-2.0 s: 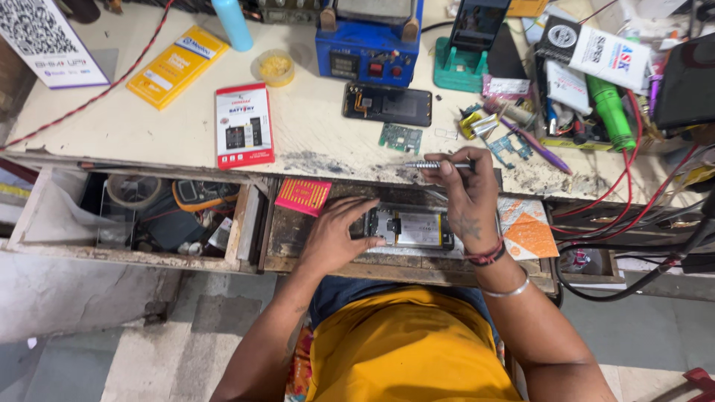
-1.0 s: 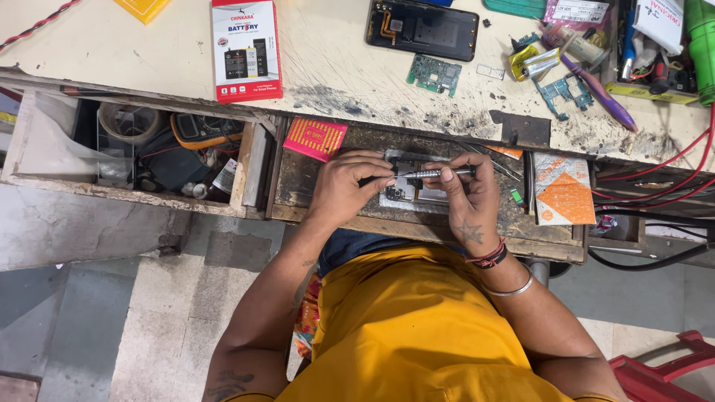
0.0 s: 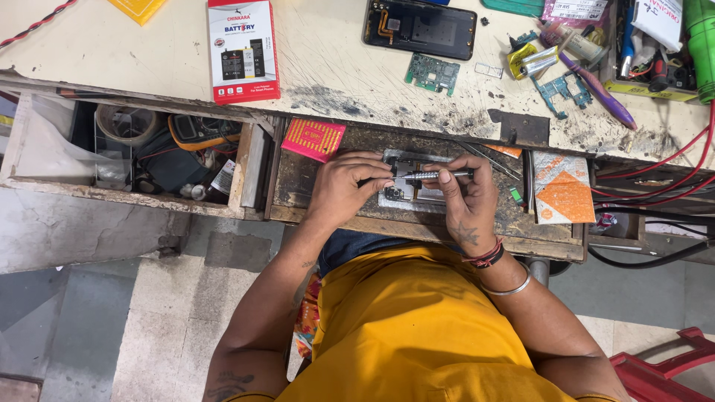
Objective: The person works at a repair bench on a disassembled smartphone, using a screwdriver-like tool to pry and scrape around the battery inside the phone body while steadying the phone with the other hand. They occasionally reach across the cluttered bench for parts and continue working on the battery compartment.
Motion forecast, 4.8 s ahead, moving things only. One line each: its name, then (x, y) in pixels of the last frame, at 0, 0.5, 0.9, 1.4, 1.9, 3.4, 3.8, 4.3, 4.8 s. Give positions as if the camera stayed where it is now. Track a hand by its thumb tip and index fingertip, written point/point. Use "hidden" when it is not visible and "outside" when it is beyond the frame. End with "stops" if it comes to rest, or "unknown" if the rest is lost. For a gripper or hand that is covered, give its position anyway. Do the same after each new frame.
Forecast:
silver precision screwdriver: (433, 174) (433, 174) (435, 176) (506, 174) (518, 168) (504, 160) (510, 158) stops
right hand: (443, 172)/(450, 165) (443, 173)/(450, 166) (445, 174)/(453, 166) (509, 170)/(539, 156) (522, 162)/(550, 147) (502, 162)/(512, 135) (496, 161)/(518, 134) stops

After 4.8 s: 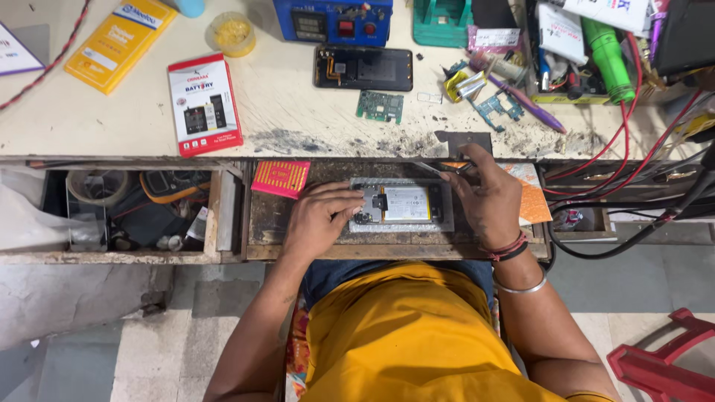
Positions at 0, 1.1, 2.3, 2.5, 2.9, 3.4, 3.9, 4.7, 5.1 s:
silver precision screwdriver: (461, 170) (456, 164) (450, 169) (450, 169) (452, 171) (449, 169) (449, 189) (468, 205) (460, 212)
opened smartphone with exposed battery: (397, 203) (397, 203) (397, 203) (397, 203) (397, 203) (396, 201) (396, 218) (401, 222) (401, 222)
left hand: (357, 209)/(363, 201) (357, 204)/(362, 197) (358, 203)/(362, 195) (358, 203)/(362, 194) (359, 204)/(363, 195) (358, 205)/(362, 198) (356, 224)/(362, 216) (399, 210)/(398, 202) (412, 214)/(402, 204)
right hand: (448, 177)/(464, 149) (444, 174)/(459, 143) (438, 179)/(449, 148) (438, 178)/(450, 146) (438, 179)/(451, 149) (438, 179)/(451, 146) (439, 197)/(451, 170) (460, 208)/(502, 185) (445, 214)/(483, 202)

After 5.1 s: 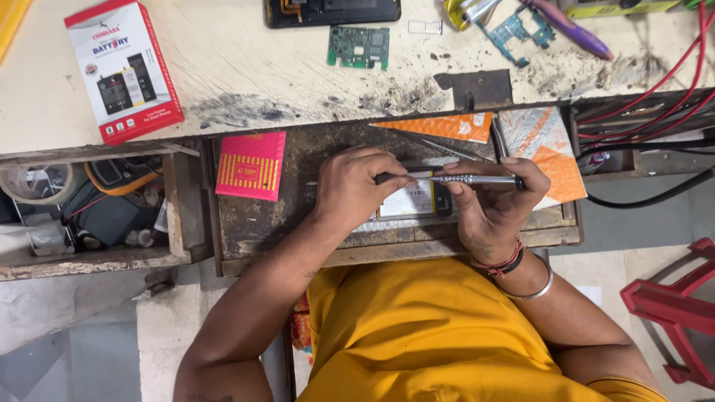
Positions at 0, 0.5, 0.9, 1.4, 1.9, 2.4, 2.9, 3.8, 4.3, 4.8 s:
silver precision screwdriver: (471, 179) (459, 182) (456, 182) (454, 181) (493, 160) (478, 160) (462, 165) (461, 158) stops
right hand: (453, 181)/(501, 166) (445, 186)/(487, 172) (443, 186)/(485, 171) (441, 187)/(481, 170) (471, 165)/(524, 133) (461, 162)/(500, 128) (458, 171)/(468, 141) (449, 167)/(462, 137) stops

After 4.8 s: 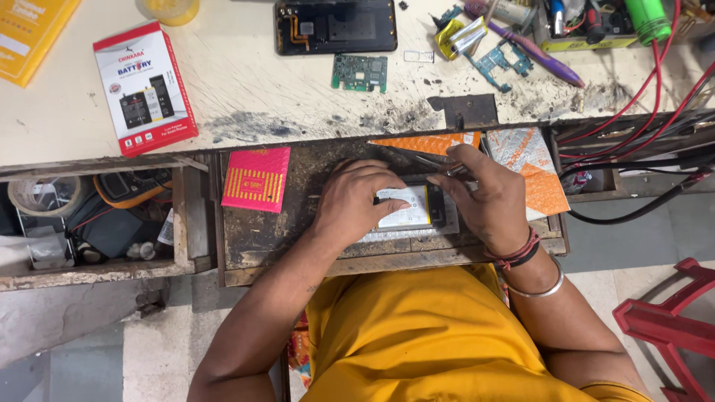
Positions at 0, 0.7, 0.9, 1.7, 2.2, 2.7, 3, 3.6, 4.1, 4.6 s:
silver precision screwdriver: (452, 171) (447, 172) (447, 171) (449, 171) (449, 174) (473, 194) (470, 192) (466, 193) (446, 194) (443, 188)
right hand: (439, 179)/(449, 157) (436, 181)/(444, 153) (434, 181)/(447, 151) (433, 181)/(446, 153) (437, 182)/(447, 154) (453, 197)/(492, 170) (451, 197)/(488, 168) (453, 195)/(480, 173) (441, 198)/(445, 179) (440, 197)/(442, 174)

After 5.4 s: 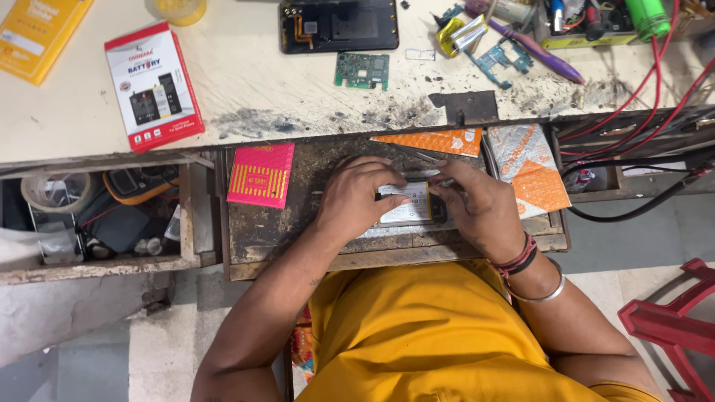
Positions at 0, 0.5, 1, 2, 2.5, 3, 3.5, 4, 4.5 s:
silver precision screwdriver: (444, 183) (445, 182) (444, 182) (458, 171) (432, 84) (373, 44) stops
left hand: (406, 204)/(399, 185) (407, 203)/(399, 185) (407, 204)/(399, 184) (407, 199)/(401, 182) (406, 196)/(400, 181) (405, 192)/(400, 178) stops
right hand: (437, 189)/(444, 166) (438, 189)/(445, 163) (438, 189)/(443, 165) (452, 177)/(473, 146) (426, 89)/(440, 83) (369, 46)/(370, 37) (370, 45)/(369, 34) (375, 43)/(377, 34) (380, 43)/(381, 33)

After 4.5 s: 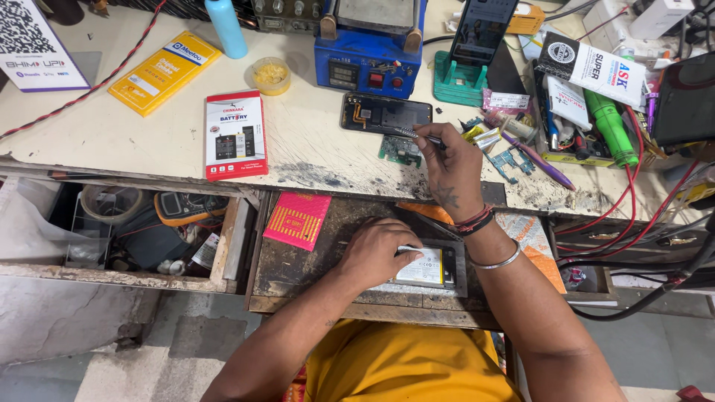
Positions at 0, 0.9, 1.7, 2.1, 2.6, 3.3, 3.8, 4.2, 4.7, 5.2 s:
silver precision screwdriver: (416, 136) (415, 136) (418, 135) (427, 141) (452, 185) (446, 233) stops
left hand: (420, 258)/(416, 246) (420, 258)/(416, 246) (420, 257)/(416, 246) (420, 257)/(416, 246) (416, 247)/(411, 230) (414, 236)/(407, 217) (410, 231)/(405, 223) stops
right hand: (419, 138)/(422, 132) (419, 139)/(422, 132) (422, 137)/(426, 132) (432, 145)/(434, 139) (459, 190)/(459, 182) (460, 242)/(461, 235) stops

